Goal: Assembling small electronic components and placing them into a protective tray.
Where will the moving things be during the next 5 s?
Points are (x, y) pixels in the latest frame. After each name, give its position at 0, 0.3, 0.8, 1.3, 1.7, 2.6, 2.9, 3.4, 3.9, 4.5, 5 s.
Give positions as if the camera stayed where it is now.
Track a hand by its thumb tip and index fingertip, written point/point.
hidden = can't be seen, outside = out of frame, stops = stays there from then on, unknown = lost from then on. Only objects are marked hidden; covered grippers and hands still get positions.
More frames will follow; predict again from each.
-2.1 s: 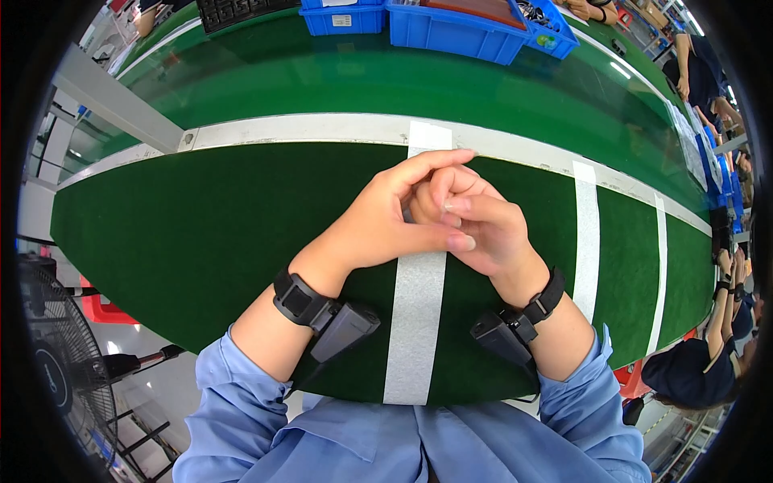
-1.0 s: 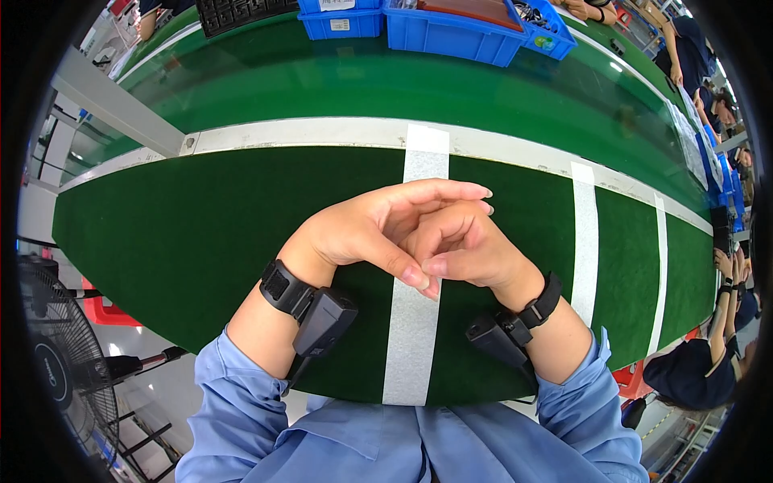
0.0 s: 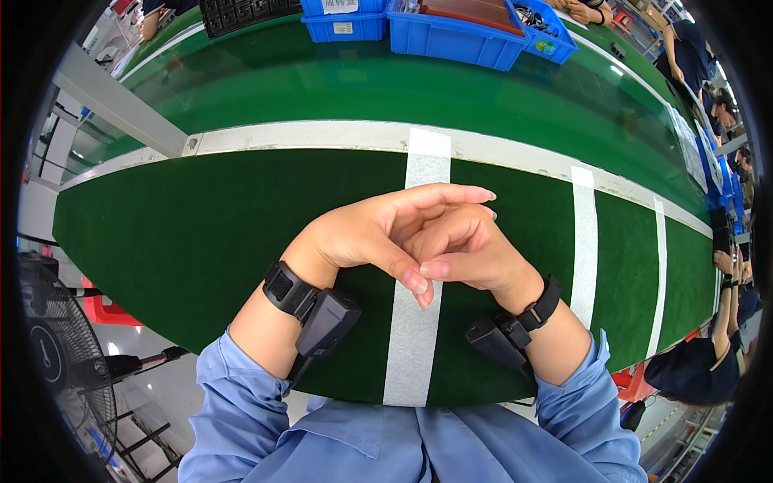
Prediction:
white plastic tray with black parts: hidden hidden hidden (687, 112) (687, 112) (583, 155) (582, 155) (574, 179) (564, 174) stops
stack of clear sheets with black stickers: hidden hidden hidden hidden (633, 180) (633, 180) (633, 180) (633, 180) (607, 222) (606, 222) (623, 244)
left hand: (422, 300)/(484, 199) (421, 299)/(479, 200) (423, 300)/(478, 200) (437, 280)/(476, 197) (437, 265)/(467, 193) (404, 147)/(428, 137) (403, 149)/(425, 138) (420, 165)/(434, 148) (420, 165)/(432, 157) (466, 131)/(458, 125) (494, 154)/(493, 122)
right hand: (426, 269)/(422, 281) (428, 267)/(423, 281) (428, 264)/(423, 281) (440, 249)/(432, 271) (426, 228)/(425, 256) (634, 221)/(654, 217) (621, 234)/(629, 227) (558, 284)/(581, 273) (621, 217)/(633, 230) (612, 223)/(621, 232) (638, 238)/(630, 237)

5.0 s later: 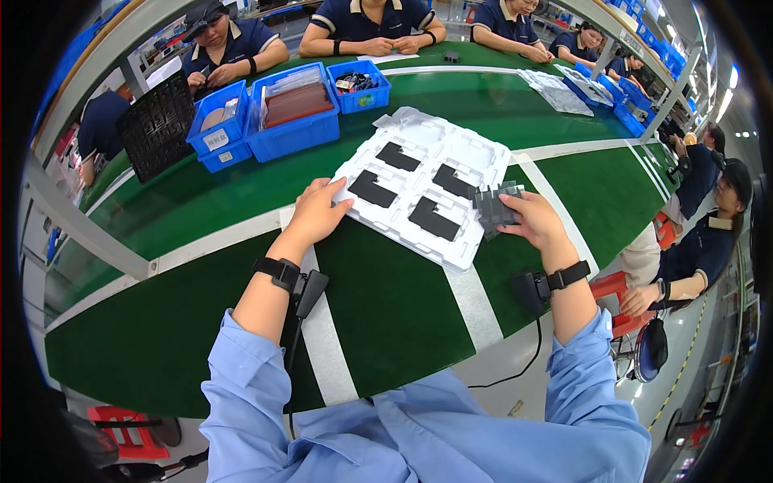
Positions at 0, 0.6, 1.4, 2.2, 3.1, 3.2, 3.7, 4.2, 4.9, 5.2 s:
white plastic tray with black parts: (422, 185) (376, 219) (337, 216) (334, 211) (330, 210) (323, 207) stops
stack of clear sheets with black stickers: (496, 208) (429, 285) (481, 214) (475, 226) (472, 232) (477, 234) (473, 241) stops
single clear sheet with black stickers: hidden hidden hidden hidden hidden hidden hidden hidden (490, 223) (369, 279)
left hand: (349, 202)/(344, 180) (295, 246)/(290, 222) (256, 245)/(246, 218) (292, 302)/(265, 239) (276, 270)/(255, 233) (286, 272)/(269, 233) (284, 270)/(282, 254) (285, 273)/(283, 256) (287, 270)/(285, 254) (333, 306)/(293, 232)
right hand: (503, 194)/(500, 199) (440, 266)/(431, 264) (503, 211)/(497, 208) (495, 227)/(507, 219) (474, 221)/(490, 201) (477, 214)/(491, 200) (485, 207)/(479, 188) (486, 207)/(485, 195) (480, 207)/(482, 199) (368, 268)/(365, 260)

